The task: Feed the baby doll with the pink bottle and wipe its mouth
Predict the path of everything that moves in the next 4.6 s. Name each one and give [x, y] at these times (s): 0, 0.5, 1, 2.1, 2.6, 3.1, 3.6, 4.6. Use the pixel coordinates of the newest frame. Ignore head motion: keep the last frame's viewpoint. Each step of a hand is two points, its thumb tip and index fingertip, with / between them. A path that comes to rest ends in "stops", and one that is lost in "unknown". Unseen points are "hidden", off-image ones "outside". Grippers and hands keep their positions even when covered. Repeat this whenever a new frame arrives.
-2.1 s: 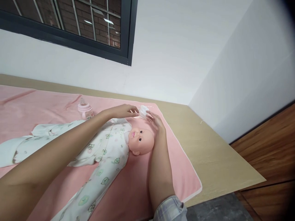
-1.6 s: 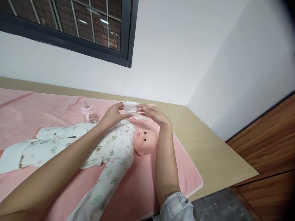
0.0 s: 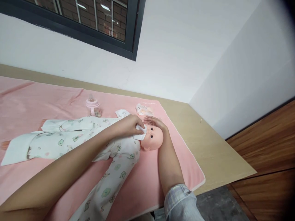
white folded wipe: [141, 133] [140, 131] [141, 127] [145, 127] [145, 125] [142, 127] [143, 128] [144, 124]
left hand: [142, 133]/[141, 135] [141, 131]/[141, 133] [140, 127]/[143, 127] [139, 126]/[146, 131] [139, 125]/[146, 129] [139, 130]/[143, 132] [141, 131]/[142, 132] [142, 126]/[144, 126]

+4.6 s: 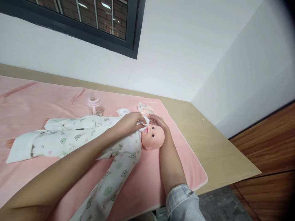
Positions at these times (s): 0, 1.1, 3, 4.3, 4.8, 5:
white folded wipe: [145, 123] [146, 125] [149, 108] stops
pink baby bottle: [95, 104] [95, 104] [95, 104] [95, 104] [91, 104] [88, 101]
left hand: [143, 125]/[145, 125] [146, 127]/[147, 127] [109, 91]/[109, 90] [85, 106]/[88, 95] [95, 108]/[94, 101] [97, 104]/[92, 96]
right hand: [149, 116]/[150, 115] [150, 116]/[150, 115] [149, 114]/[151, 107] [157, 112]/[156, 110] [161, 117]/[163, 112] [158, 120]/[164, 113]

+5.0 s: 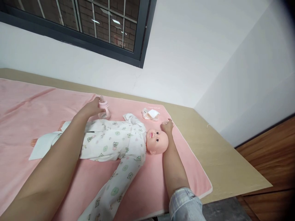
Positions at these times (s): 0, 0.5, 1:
pink baby bottle: [104, 107] [122, 102] [141, 110]
clear bottle cap: [165, 123] [172, 109] [151, 101]
left hand: [107, 109]/[103, 102] [125, 104]/[119, 90] [140, 118]/[140, 97]
right hand: [162, 125]/[168, 119] [169, 108]/[173, 105] [144, 108]/[148, 91]

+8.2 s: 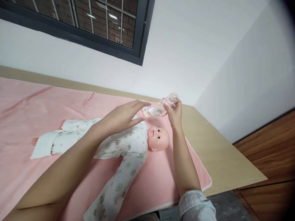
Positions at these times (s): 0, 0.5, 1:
pink baby bottle: [165, 105] [143, 110] [119, 102]
clear bottle cap: [173, 98] [151, 101] [171, 106]
left hand: [145, 118]/[151, 107] [145, 118]/[148, 103] [119, 108]/[120, 98]
right hand: [165, 104]/[172, 98] [142, 111]/[149, 97] [167, 108]/[174, 103]

